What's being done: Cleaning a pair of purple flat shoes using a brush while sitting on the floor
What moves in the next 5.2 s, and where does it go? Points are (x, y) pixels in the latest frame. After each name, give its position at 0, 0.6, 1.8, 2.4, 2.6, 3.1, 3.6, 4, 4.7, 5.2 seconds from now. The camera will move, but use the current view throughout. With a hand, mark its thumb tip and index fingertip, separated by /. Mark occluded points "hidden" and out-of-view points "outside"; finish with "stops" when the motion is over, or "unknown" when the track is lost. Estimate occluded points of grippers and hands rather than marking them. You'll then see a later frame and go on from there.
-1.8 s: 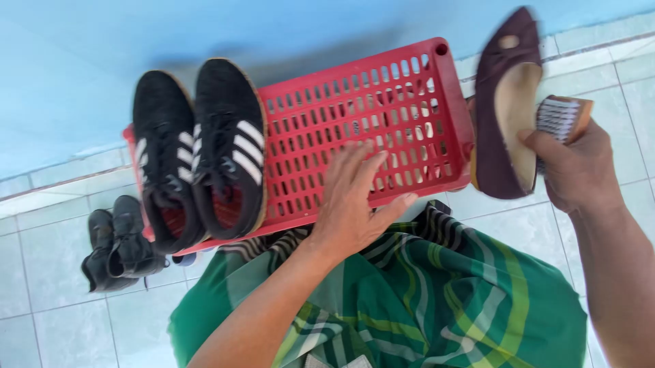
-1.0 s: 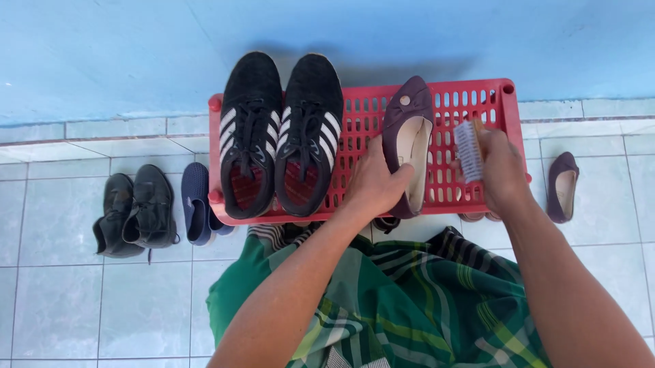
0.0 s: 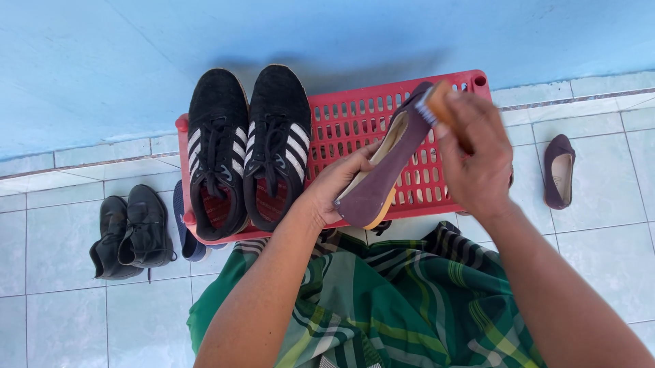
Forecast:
purple flat shoe: (387, 162) (398, 155) (399, 146) (397, 149) (397, 149) (397, 148) (396, 147) (399, 150) (389, 129) (412, 105)
wooden brush with white bristles: (442, 108) (452, 107) (463, 108) (428, 179) stops
small round shoe button: hidden hidden (424, 115) (424, 119) (423, 122) (418, 133) hidden hidden hidden hidden
left hand: (371, 171)/(385, 144) (375, 171)/(388, 133) (382, 187)/(368, 150) (377, 185)/(366, 151) (378, 185)/(368, 152) (377, 184)/(366, 152) (378, 185)/(365, 152) (379, 181)/(367, 160) (371, 162)/(357, 134) (386, 150)/(375, 117)
right hand: (445, 122)/(448, 96) (452, 129)/(459, 97) (458, 118)/(469, 97) (428, 123)/(428, 112) (428, 128)/(427, 121) (421, 132)/(419, 125) (432, 126)/(431, 125) (490, 75)/(489, 79) (429, 126)/(416, 136) (449, 114)/(420, 117)

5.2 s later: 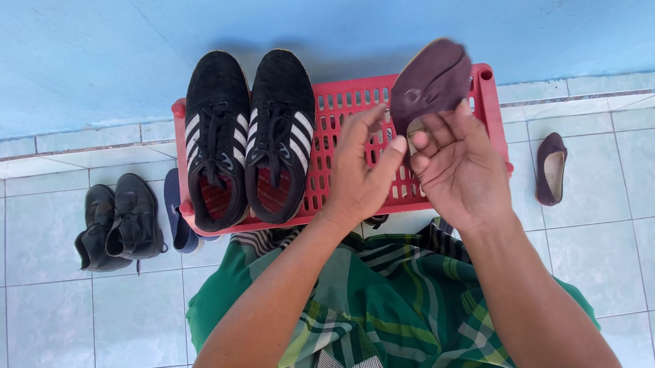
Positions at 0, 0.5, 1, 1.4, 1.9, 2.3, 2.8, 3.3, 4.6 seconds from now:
purple flat shoe: (427, 94) (389, 136) (392, 111) (396, 120) (398, 130) (401, 130) (399, 134) (399, 132) (396, 142)
left hand: (398, 141)/(387, 106) (373, 129)/(369, 106) (364, 132)/(371, 108) (364, 135)/(369, 113) (374, 143)/(377, 123) (377, 146)/(379, 127) (400, 162)/(389, 137) (384, 155)/(394, 128) (384, 149)/(378, 125)
right hand: (464, 104)/(433, 107) (409, 139)/(403, 165) (404, 172)/(417, 110) (419, 140)/(411, 134) (399, 163)/(391, 161) (421, 158)/(409, 160) (438, 135)/(412, 159) (435, 133)/(417, 156) (422, 154)/(410, 148)

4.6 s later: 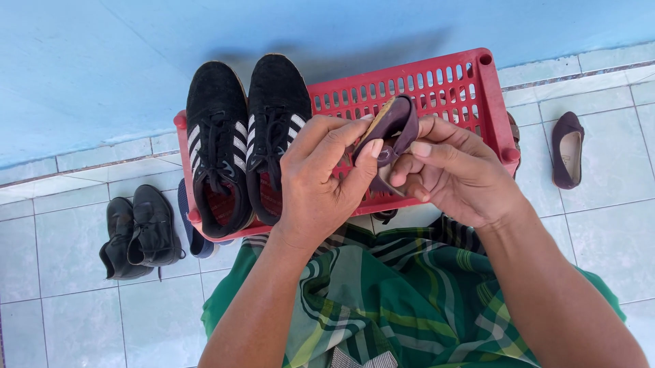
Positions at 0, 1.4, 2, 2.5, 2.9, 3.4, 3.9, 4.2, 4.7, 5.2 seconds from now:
purple flat shoe: (388, 138) (396, 143) (391, 149) (390, 159) (379, 175) (375, 195) (388, 201) (388, 191) (388, 187) (381, 183)
left hand: (375, 146)/(368, 123) (395, 182)/(389, 116) (393, 186)/(392, 127) (399, 185)/(403, 138) (400, 184)/(402, 167) (395, 175)/(379, 196) (403, 158)/(410, 171) (389, 149)/(387, 129) (381, 140)/(387, 132) (366, 133)/(372, 146)
right hand: (416, 148)/(404, 143) (421, 171)/(419, 156) (415, 178)/(397, 160) (426, 185)/(402, 161) (412, 180)/(400, 158) (416, 172)/(421, 154) (416, 139)/(419, 119) (410, 135)/(422, 111) (379, 185)/(385, 133) (401, 158)/(392, 129)

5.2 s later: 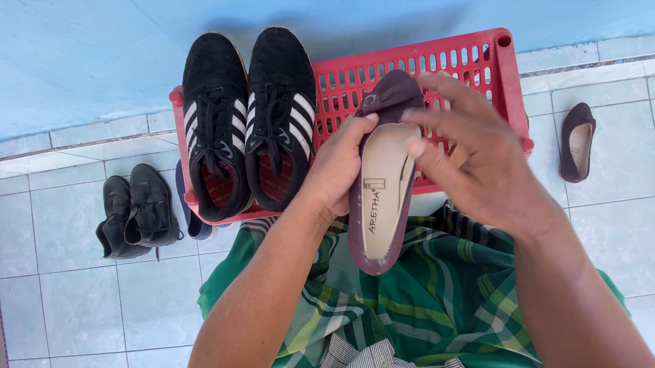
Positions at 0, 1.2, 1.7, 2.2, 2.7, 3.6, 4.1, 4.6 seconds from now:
purple flat shoe: (387, 172) (404, 110) (393, 100) (407, 107) (411, 140) (357, 121) (348, 119) (366, 139)
left hand: (374, 118)/(379, 131) (393, 138)/(380, 88) (381, 135)/(363, 87) (381, 152)/(388, 100) (369, 147)/(419, 108) (297, 112)/(365, 102) (300, 107)/(329, 84) (312, 154)/(377, 94)
right hand: (412, 145)/(403, 114) (473, 123)/(446, 135) (490, 111)/(427, 109) (530, 103)/(418, 111) (463, 123)/(388, 144) (382, 158)/(357, 161) (369, 202)/(368, 176) (364, 208)/(358, 170)

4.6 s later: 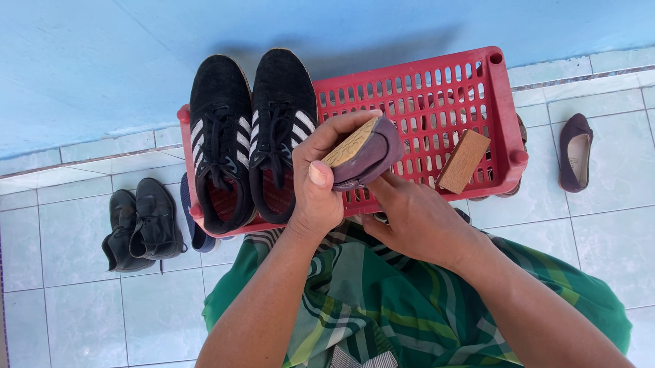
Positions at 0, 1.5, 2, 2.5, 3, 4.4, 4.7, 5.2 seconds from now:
purple flat shoe: (363, 153) (388, 120) (395, 115) (392, 127) (375, 144) (386, 117) (378, 119) (373, 121)
wooden brush with white bristles: (464, 162) (449, 154) (502, 119) (464, 96) (403, 139) (472, 124) (440, 127) (417, 134)
left hand: (312, 170)/(373, 111) (396, 195)/(383, 167) (374, 154)/(372, 127) (361, 161)/(367, 144) (352, 145)/(357, 145) (371, 124)/(347, 119) (375, 128)/(345, 116) (395, 151)/(361, 109)
right hand: (363, 220)/(357, 182) (427, 153)/(470, 119) (514, 103)/(499, 90) (455, 102)/(483, 65) (398, 159)/(407, 118) (464, 125)/(489, 110) (434, 144)/(451, 113) (418, 169)/(433, 128)

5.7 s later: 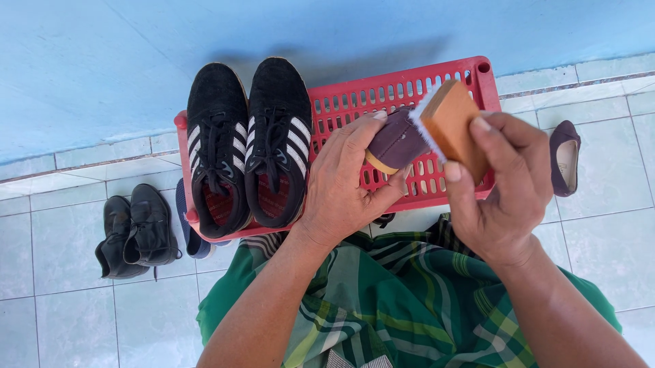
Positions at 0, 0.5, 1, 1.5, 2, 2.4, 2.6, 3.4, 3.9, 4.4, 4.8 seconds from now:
purple flat shoe: (397, 140) (395, 145) (396, 135) (390, 133) (379, 126) (371, 145) (382, 130) (373, 133) stops
wooden brush with white bristles: (450, 130) (444, 132) (476, 108) (446, 121) (420, 148) (421, 135) (399, 160) (413, 129) (440, 120) (404, 142) (403, 140)
left hand: (401, 170)/(381, 119) (401, 171)/(383, 120) (399, 166)/(373, 115) (396, 161)/(367, 113) (395, 158)/(363, 114) (399, 176)/(359, 111) (390, 175)/(354, 116) (387, 165)/(338, 122) (387, 161)/(337, 119) stops
right hand: (453, 164)/(480, 125) (455, 170)/(477, 129) (498, 127)/(492, 100) (463, 152)/(478, 117) (434, 181)/(454, 148) (434, 166)/(447, 134) (416, 193)/(430, 157) (421, 157)/(438, 132) (433, 140)/(461, 119) (406, 173)/(427, 141) (408, 168)/(424, 140)

